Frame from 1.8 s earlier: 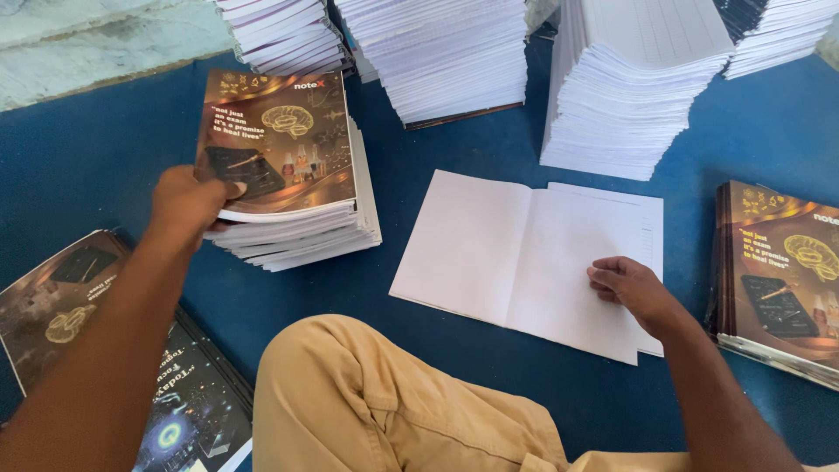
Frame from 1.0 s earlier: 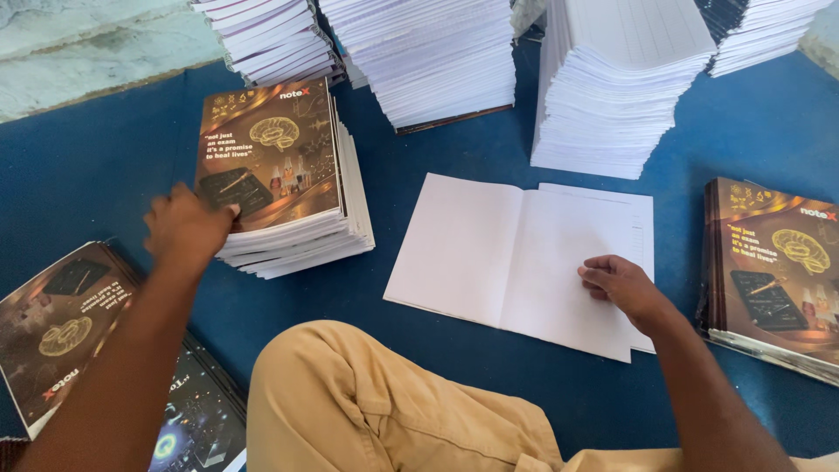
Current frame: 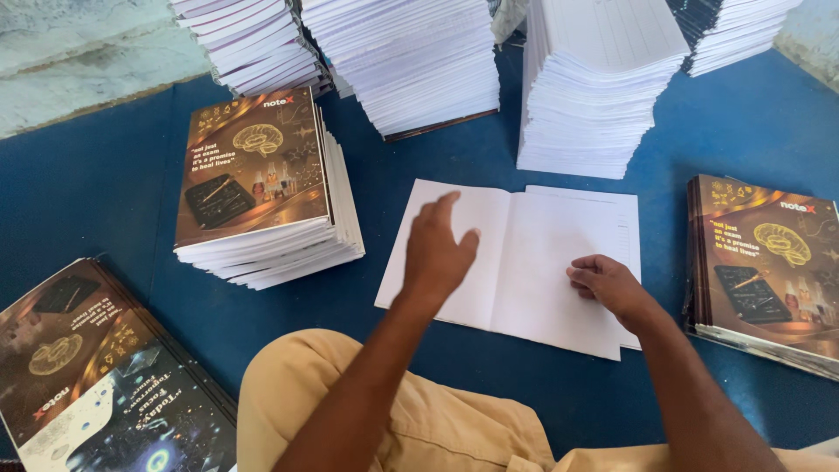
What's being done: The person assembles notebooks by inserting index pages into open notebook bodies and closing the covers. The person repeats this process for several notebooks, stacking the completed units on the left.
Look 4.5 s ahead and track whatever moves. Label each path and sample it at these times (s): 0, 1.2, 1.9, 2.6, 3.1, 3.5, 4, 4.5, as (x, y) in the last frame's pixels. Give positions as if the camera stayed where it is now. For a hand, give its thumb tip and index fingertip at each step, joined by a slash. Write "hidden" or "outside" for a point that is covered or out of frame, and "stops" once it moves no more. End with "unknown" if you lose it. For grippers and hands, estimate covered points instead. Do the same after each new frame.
brown noteX folded cover: (773, 262) (773, 262) (773, 262) (783, 259) (784, 257) (745, 253) (702, 247) (647, 256)
left hand: (476, 233)/(454, 192) (507, 317)/(514, 260) (506, 317)/(513, 263) (506, 317)/(512, 261) (507, 315)/(512, 261) (509, 314)/(513, 262) (517, 305)/(513, 266) (555, 313)/(542, 289)
right hand: (570, 269)/(572, 267) (568, 269)/(573, 262) (636, 255)/(649, 239) (674, 275)/(713, 254) (688, 278)/(712, 263) (669, 269)/(686, 272) (621, 267)/(641, 268) (570, 283)/(583, 284)

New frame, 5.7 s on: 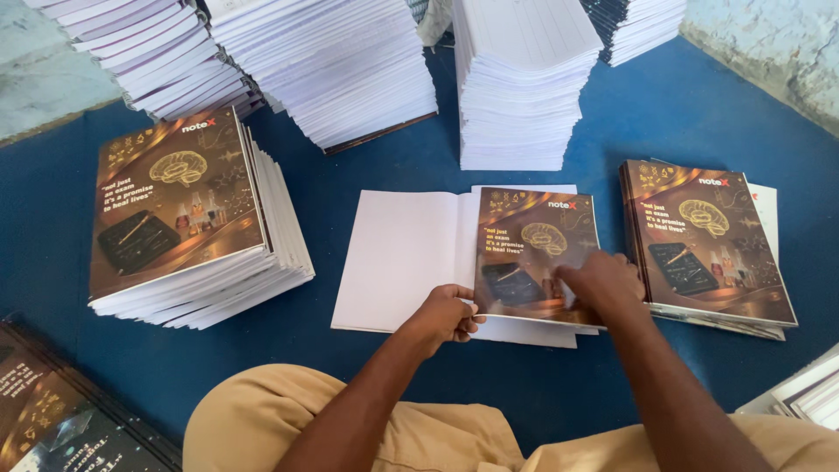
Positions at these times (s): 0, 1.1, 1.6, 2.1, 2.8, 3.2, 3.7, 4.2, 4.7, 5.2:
brown noteX folded cover: (539, 254) (544, 241) (533, 239) (522, 248) (503, 254) (489, 253) (487, 252) (487, 253) (484, 253) (481, 257)
left hand: (473, 306)/(478, 300) (482, 319)/(478, 301) (492, 330)/(480, 303) (465, 302)/(477, 287) (441, 217)/(454, 233) (399, 189)/(421, 204) (396, 236)/(374, 202) (395, 266)/(382, 240) (427, 297)/(424, 263) (449, 321)/(464, 286)
right hand: (554, 271)/(586, 275) (593, 234)/(595, 233) (562, 215)/(566, 220) (533, 204)/(512, 228) (470, 260)/(494, 240) (457, 294)/(484, 260) (462, 306)/(486, 267) (469, 311)/(485, 271) (472, 312)/(485, 268) (476, 312)/(484, 271)

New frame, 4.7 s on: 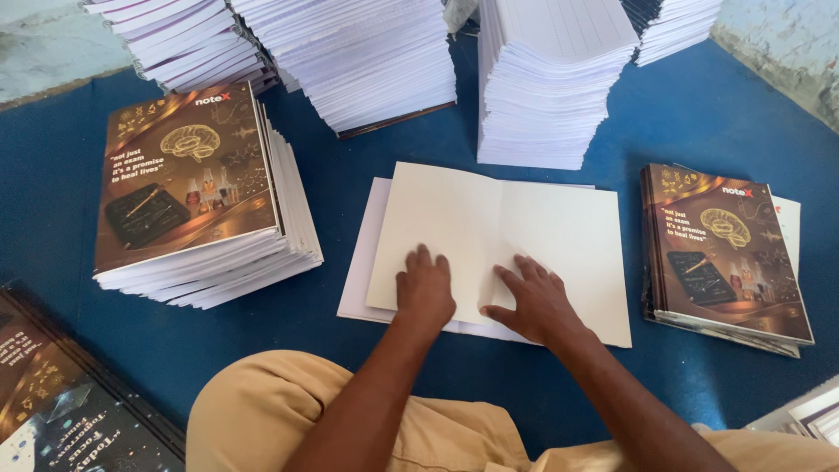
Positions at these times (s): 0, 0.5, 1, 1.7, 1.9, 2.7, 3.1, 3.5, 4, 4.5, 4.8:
bundle of white index pages: (562, 28) (562, 28) (562, 28) (562, 28) (562, 28) (560, 14) (567, 11) (574, 10) (575, 25) (575, 44) (571, 47)
left hand: (439, 293)/(437, 258) (460, 319)/(477, 284) (468, 307)/(470, 278) (481, 102)/(481, 101) (489, 77)/(486, 66) (494, 59)/(484, 60) (517, 36)/(503, 39) (511, 45)/(506, 48) (506, 67)/(499, 83) (506, 101)/(500, 113) (526, 90)/(520, 96)

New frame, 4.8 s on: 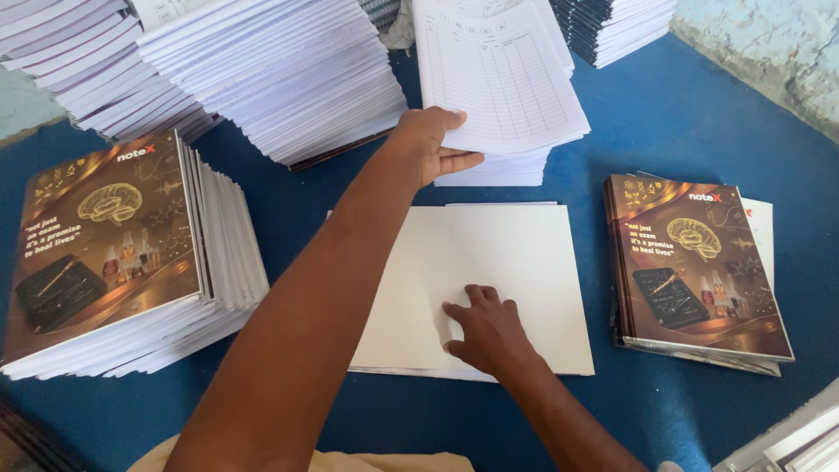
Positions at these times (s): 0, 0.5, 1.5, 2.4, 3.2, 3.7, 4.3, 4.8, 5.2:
brown noteX folded cover: (465, 285) (465, 285) (465, 285) (465, 285) (465, 285) (465, 285) (405, 294) (404, 294) (398, 291)
bundle of white index pages: (497, 71) (493, 97) (484, 221) (507, 255) (519, 274) (524, 280) (518, 283) stops
left hand: (464, 113)/(463, 117) (448, 157)/(447, 145) (439, 291)/(443, 269) (462, 315)/(467, 294) (474, 329)/(473, 314) (404, 297)/(399, 299) (353, 310)/(325, 302) (331, 300)/(309, 288) (320, 299)/(316, 273)
right hand: (452, 349)/(449, 307) (451, 347)/(448, 306) (482, 295)/(485, 272) (572, 236)/(543, 246) (549, 288)/(549, 270) (549, 299)/(553, 279) (543, 301)/(552, 279) stops

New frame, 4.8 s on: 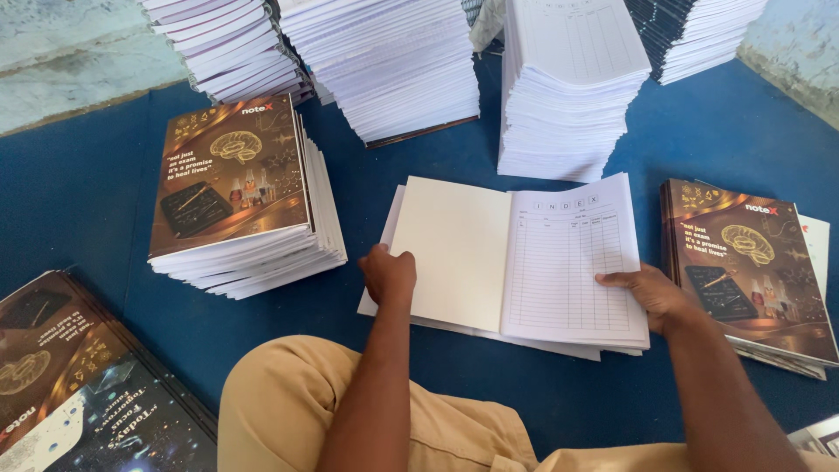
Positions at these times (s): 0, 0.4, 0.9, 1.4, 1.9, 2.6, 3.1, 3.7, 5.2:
brown noteX folded cover: (472, 258) (469, 252) (467, 238) (479, 233) (501, 231) (533, 233) (553, 241) (563, 252) (561, 260)
bundle of white index pages: (574, 262) (572, 262) (568, 258) (565, 258) (563, 258) (593, 261) (616, 269) hidden hidden
left hand: (406, 258)/(386, 248) (400, 253)/(397, 233) (443, 221)/(439, 215) (451, 204)/(479, 215) (479, 225)/(496, 234) (488, 231)/(496, 239) (505, 250)/(511, 267) (507, 285)/(519, 269) (506, 290)/(492, 268)
right hand: (598, 278)/(608, 269) (597, 279)/(608, 268) (592, 275)/(602, 263) (590, 274)/(599, 262) (586, 274)/(594, 260) (582, 277)/(589, 264) (588, 271)/(585, 270) (588, 278)/(586, 270) (601, 278)/(622, 267)

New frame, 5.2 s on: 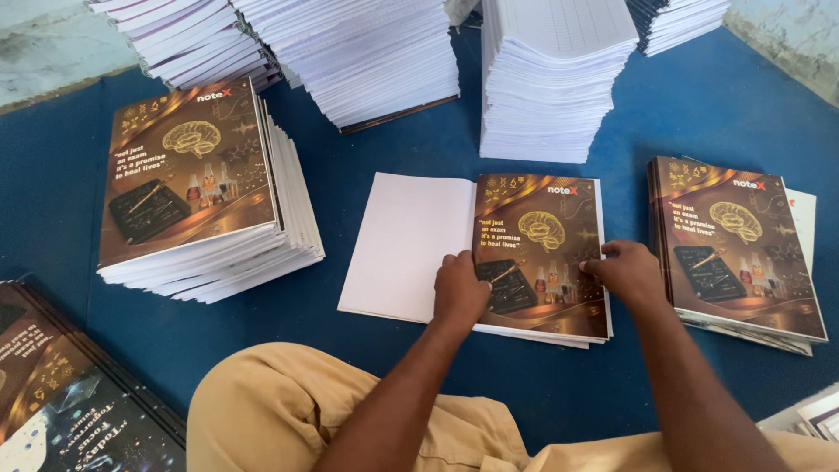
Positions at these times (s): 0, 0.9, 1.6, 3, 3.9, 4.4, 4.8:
brown noteX folded cover: (539, 256) (534, 251) (537, 238) (498, 210) (446, 169) (364, 133) (273, 118)
left hand: (486, 285)/(471, 262) (494, 272)/(493, 253) (491, 265)/(489, 244) (457, 243)/(457, 229) (400, 203)/(399, 187) (316, 181)/(310, 166) (221, 165)/(218, 152)
right hand: (583, 268)/(604, 255) (581, 269)/(597, 251) (584, 246)/(590, 239) (570, 245)/(556, 249) (555, 255)/(559, 254) stops

